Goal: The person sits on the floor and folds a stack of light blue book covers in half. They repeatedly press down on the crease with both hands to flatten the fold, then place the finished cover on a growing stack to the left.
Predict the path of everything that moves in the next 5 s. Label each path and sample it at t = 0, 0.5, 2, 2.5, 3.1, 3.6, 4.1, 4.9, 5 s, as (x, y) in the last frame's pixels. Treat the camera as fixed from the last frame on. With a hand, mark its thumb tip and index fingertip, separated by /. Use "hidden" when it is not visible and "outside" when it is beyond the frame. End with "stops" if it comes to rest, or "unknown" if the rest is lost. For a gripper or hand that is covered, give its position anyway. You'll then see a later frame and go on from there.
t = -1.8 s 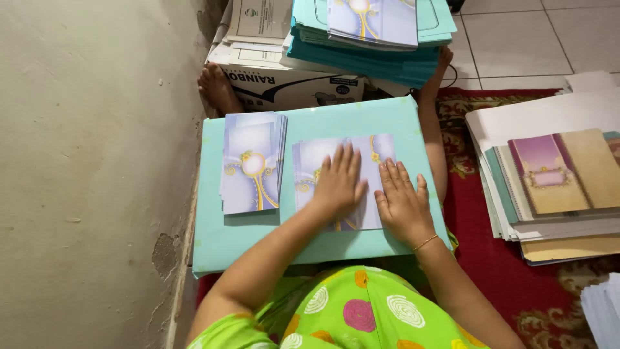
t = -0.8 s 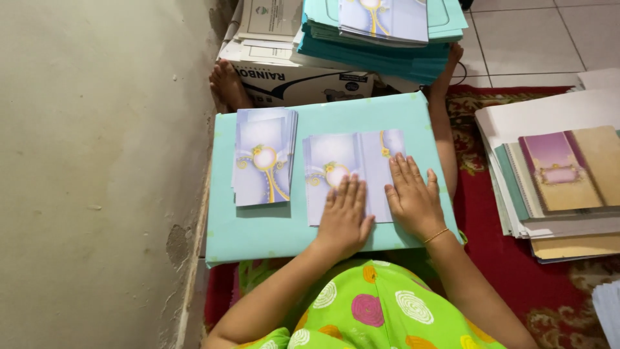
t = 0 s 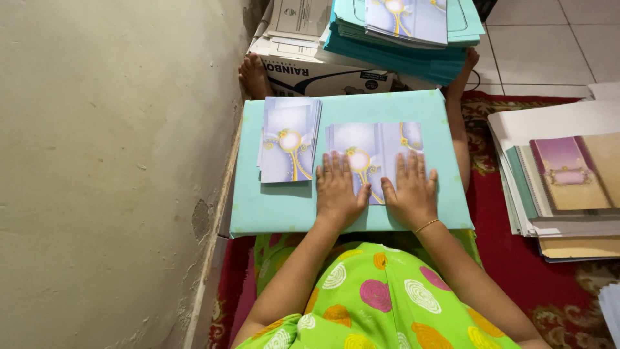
light blue book cover with gold ornament: (289, 141) (289, 141) (400, 153) (379, 147) (373, 165) stops
left hand: (369, 183)/(346, 157) (370, 186)/(337, 158) (375, 196)/(366, 182) (342, 189)/(330, 177) (360, 179)/(350, 152) (366, 181)/(351, 154) unknown
right hand: (382, 179)/(399, 156) (381, 178)/(406, 156) (394, 181)/(391, 167) (421, 182)/(434, 161) (415, 191)/(416, 182) (369, 164)/(373, 143) (369, 193)/(373, 168) (365, 144)/(370, 124) (365, 144)/(371, 124)

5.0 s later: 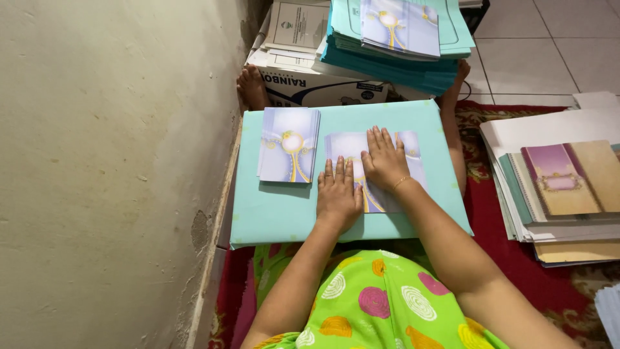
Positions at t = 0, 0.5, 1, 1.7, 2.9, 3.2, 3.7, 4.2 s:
right hand: (362, 152)/(368, 132) (414, 212)/(425, 187) (362, 150)/(365, 132) (366, 172)/(369, 150) (391, 212)/(397, 187) (363, 155)/(367, 136) (365, 181)/(370, 158) (369, 199)/(373, 174)

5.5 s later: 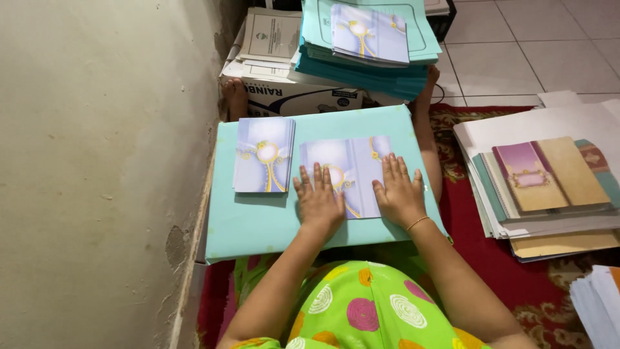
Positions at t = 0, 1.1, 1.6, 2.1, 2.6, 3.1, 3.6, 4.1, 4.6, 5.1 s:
left hand: (343, 193)/(325, 169) (372, 193)/(362, 165) (374, 179)/(363, 152) (351, 223)/(335, 194) (374, 201)/(367, 170) (371, 185)/(363, 158) (367, 162)/(358, 140) (333, 219)/(313, 194) (365, 167)/(353, 143) (364, 164)/(354, 142)

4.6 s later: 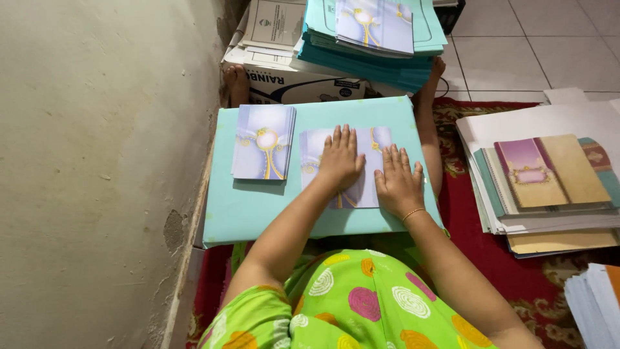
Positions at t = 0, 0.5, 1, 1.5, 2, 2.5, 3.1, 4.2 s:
turquoise wrapped box: (320, 170) (320, 170) (320, 170) (320, 170) (320, 170) (320, 173) (335, 132) (328, 130)
left hand: (364, 156)/(354, 131) (364, 153)/(354, 130) (369, 160)/(358, 135) (347, 208)/(333, 181) (300, 198)/(285, 179) (215, 198)/(215, 204) (234, 151)/(232, 159) (202, 230)/(197, 226)
right hand: (377, 170)/(384, 150) (376, 172)/(383, 151) (376, 171)/(383, 151) (376, 172)/(383, 151) (413, 159)/(410, 147) (423, 175)/(421, 172) (430, 141)/(430, 139) (428, 215)/(431, 207)

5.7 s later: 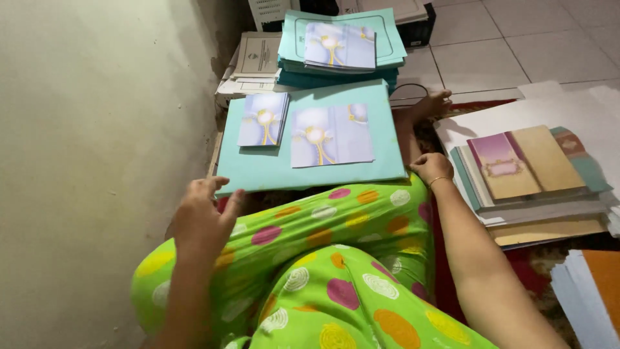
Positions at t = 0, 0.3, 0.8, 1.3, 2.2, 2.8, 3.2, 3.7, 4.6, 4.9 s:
turquoise wrapped box: (309, 137) (309, 137) (309, 137) (309, 137) (309, 137) (309, 137) (309, 137) (303, 133) (310, 124) (307, 130)
left hand: (241, 193)/(226, 185) (280, 200)/(265, 186) (317, 157)/(313, 151) (316, 139)/(313, 134) (274, 131)/(268, 124) (255, 138)/(241, 134) (248, 133)/(233, 127) (229, 139)/(221, 146) (239, 132)/(231, 147) (234, 138)/(228, 155)
right hand: (411, 167)/(414, 164) (426, 176)/(429, 174) (411, 148)/(413, 137) (417, 157)/(415, 147) (348, 142)/(347, 134) (348, 144)/(347, 142) (388, 133)/(402, 122) (394, 130)/(402, 135) (394, 122)/(405, 128) (389, 122)/(400, 128)

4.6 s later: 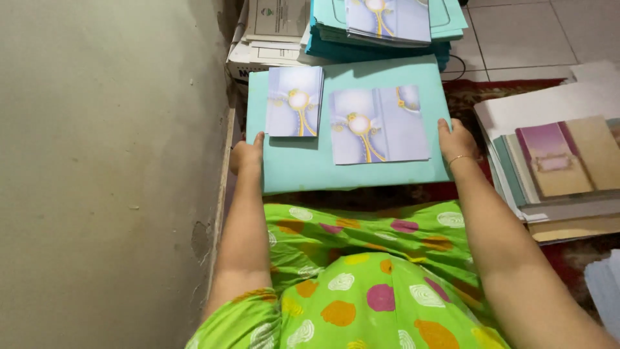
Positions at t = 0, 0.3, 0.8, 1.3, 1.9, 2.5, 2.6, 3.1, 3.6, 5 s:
turquoise wrapped box: (349, 124) (345, 130) (349, 146) stops
light blue book cover with gold ornament: (294, 101) (294, 101) (294, 101) (294, 101) (288, 142) (301, 130) (307, 137) (357, 152) (364, 150) (379, 145)
left hand: (262, 133)/(250, 149) (256, 140)/(247, 158) (264, 156)/(247, 171) (289, 143)/(262, 141) (278, 170)/(264, 167) (296, 160)/(290, 165) (324, 168)/(318, 171) (367, 205)/(359, 165) (357, 180)/(343, 168) (366, 163)/(354, 140)
right hand: (439, 119)/(446, 123) (432, 118)/(439, 122) (437, 136)/(444, 140) (401, 138)/(406, 116) (362, 167)/(359, 158) (338, 168)/(335, 157) (337, 169)/(335, 147) (391, 170)/(385, 152) (394, 171)/(412, 148) (371, 168)/(377, 145)

